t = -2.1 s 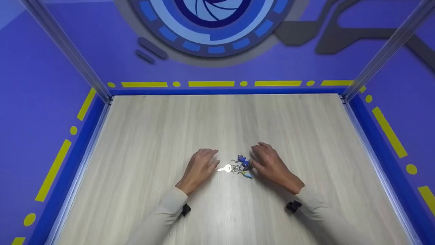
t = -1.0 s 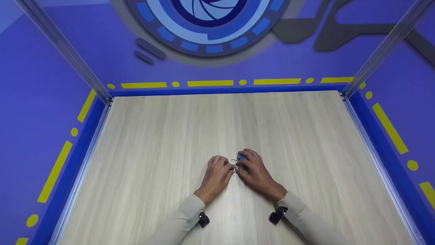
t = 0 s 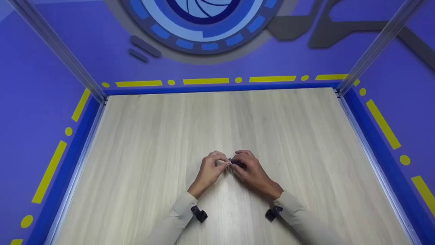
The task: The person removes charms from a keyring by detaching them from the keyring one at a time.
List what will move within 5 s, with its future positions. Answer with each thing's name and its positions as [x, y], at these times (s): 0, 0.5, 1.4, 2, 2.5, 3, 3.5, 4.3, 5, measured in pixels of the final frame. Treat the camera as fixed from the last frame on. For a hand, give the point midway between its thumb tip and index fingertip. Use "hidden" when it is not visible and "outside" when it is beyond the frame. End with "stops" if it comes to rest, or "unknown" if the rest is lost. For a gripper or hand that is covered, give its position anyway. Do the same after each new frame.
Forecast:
keyring with silver key and dark blue charm: [230, 163] [232, 166] stops

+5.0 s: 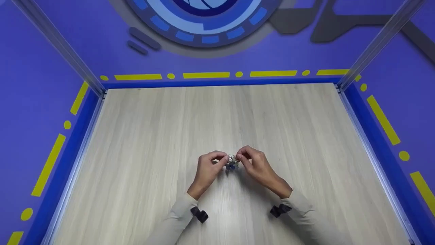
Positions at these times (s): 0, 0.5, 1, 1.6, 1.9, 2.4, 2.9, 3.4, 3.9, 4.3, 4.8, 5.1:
keyring with silver key and dark blue charm: [231, 163] [232, 161] [232, 158] [234, 155] [234, 153] [232, 155] stops
left hand: [232, 159] [234, 158] [237, 152] [237, 150] [236, 150] [236, 151] [235, 152] [235, 153] stops

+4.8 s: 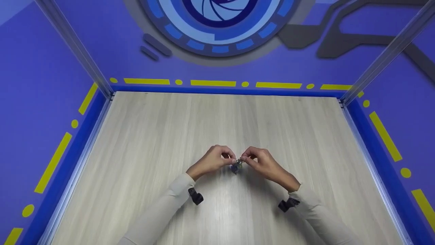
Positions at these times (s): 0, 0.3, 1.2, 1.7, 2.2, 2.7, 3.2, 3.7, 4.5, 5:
right hand: [243, 161] [246, 161] [246, 161] [246, 161] [246, 161] [246, 161] [246, 163] [250, 162] [249, 152] [249, 148]

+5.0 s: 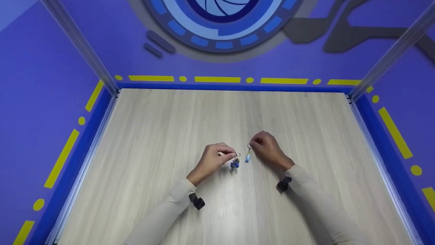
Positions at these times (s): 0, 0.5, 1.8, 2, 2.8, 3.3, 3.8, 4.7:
right hand: [254, 145] [249, 152] [240, 160] [241, 160] [245, 161] stops

